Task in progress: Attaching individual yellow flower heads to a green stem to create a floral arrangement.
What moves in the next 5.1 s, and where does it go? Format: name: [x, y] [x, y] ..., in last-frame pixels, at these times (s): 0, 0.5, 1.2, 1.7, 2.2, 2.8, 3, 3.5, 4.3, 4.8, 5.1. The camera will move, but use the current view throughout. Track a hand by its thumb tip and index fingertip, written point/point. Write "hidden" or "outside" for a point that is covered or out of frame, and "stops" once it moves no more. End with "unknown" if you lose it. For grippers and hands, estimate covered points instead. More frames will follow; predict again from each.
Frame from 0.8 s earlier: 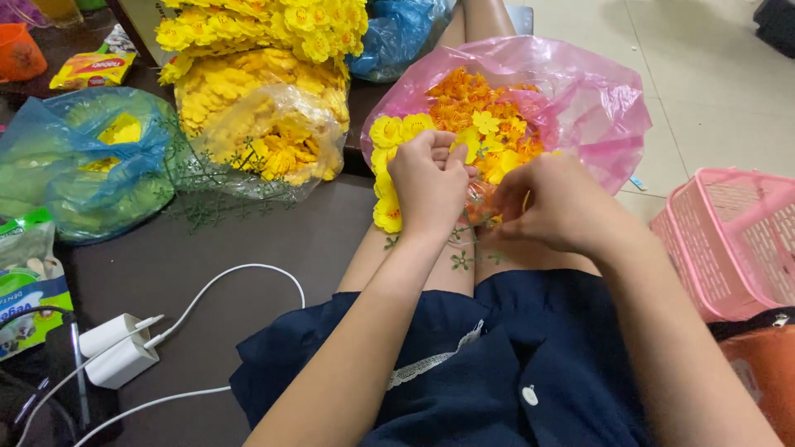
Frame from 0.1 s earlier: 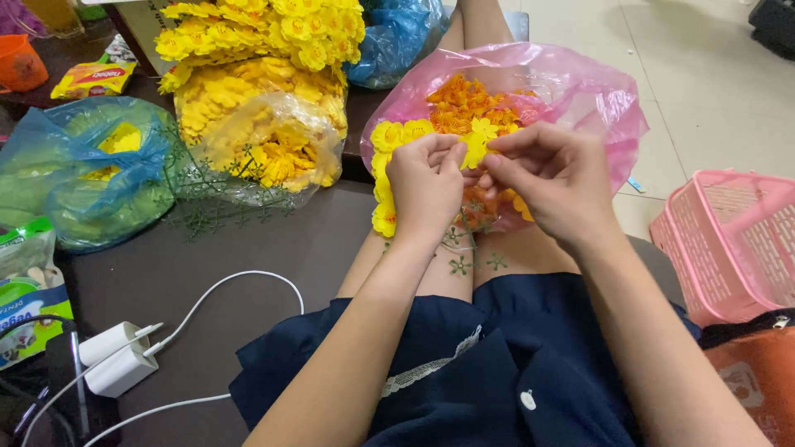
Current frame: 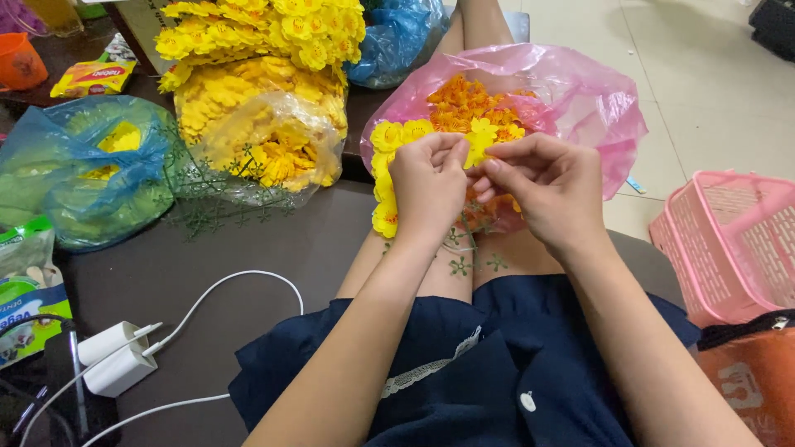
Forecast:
yellow fabric flower head: [476, 149] [477, 149] [486, 152] [559, 137] [596, 147] [506, 144] [512, 139] [520, 140] [588, 135] stops
left hand: [458, 138]/[461, 132] [467, 136]/[475, 130] [476, 142]/[487, 141] [459, 135]/[470, 129] [554, 167]/[550, 144] [501, 128]/[498, 121] [504, 128]/[509, 115] [506, 131]/[522, 121] [522, 170]/[527, 161] [538, 189]/[544, 180] [537, 201]/[534, 189]
right hand: [487, 158]/[487, 149] [487, 150]/[492, 138] [486, 150]/[501, 145] [551, 129]/[555, 123] [589, 134]/[589, 141] [503, 151]/[519, 137] [512, 148]/[518, 137] [515, 141]/[532, 133] [577, 127]/[583, 118] [580, 138]/[587, 127] [566, 141]/[590, 122]

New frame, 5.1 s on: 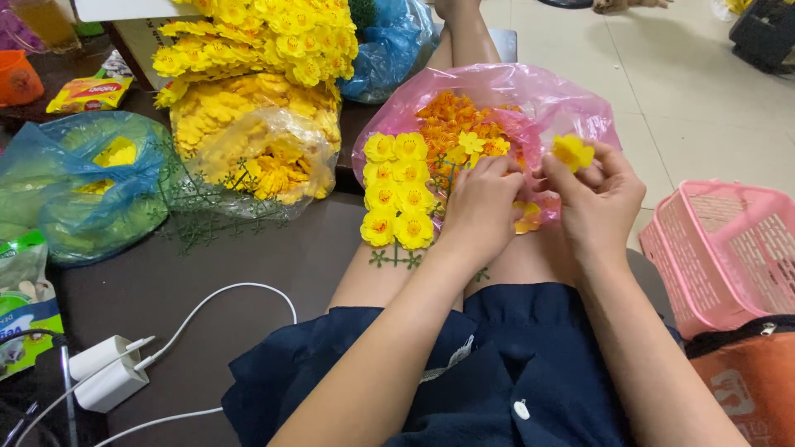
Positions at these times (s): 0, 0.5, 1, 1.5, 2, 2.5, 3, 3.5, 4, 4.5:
yellow fabric flower head: [573, 153] [556, 154] [525, 157] [519, 157] [534, 162] [542, 146] [547, 146] [550, 145] [546, 149] [563, 150]
yellow fabric petal layer: hidden hidden hidden hidden [493, 152] [502, 178] [511, 171] [513, 172] [510, 180] [517, 165]
left hand: [523, 213]/[520, 202] [475, 162]/[488, 143] [507, 161]/[510, 153] [497, 167]/[503, 171] [493, 162]/[499, 153] [514, 159]/[510, 164] [511, 139]/[515, 163] [513, 145]/[518, 167] [511, 167]/[514, 174] [499, 163]/[505, 173]
right hand: [546, 156]/[569, 138] [541, 164]/[539, 169] [510, 177]/[507, 184] [496, 164]/[512, 136] [522, 156]/[528, 143] [546, 133]/[541, 131] [561, 131]/[549, 136] [567, 132]/[552, 137] [513, 154]/[537, 139] [532, 158]/[564, 139]

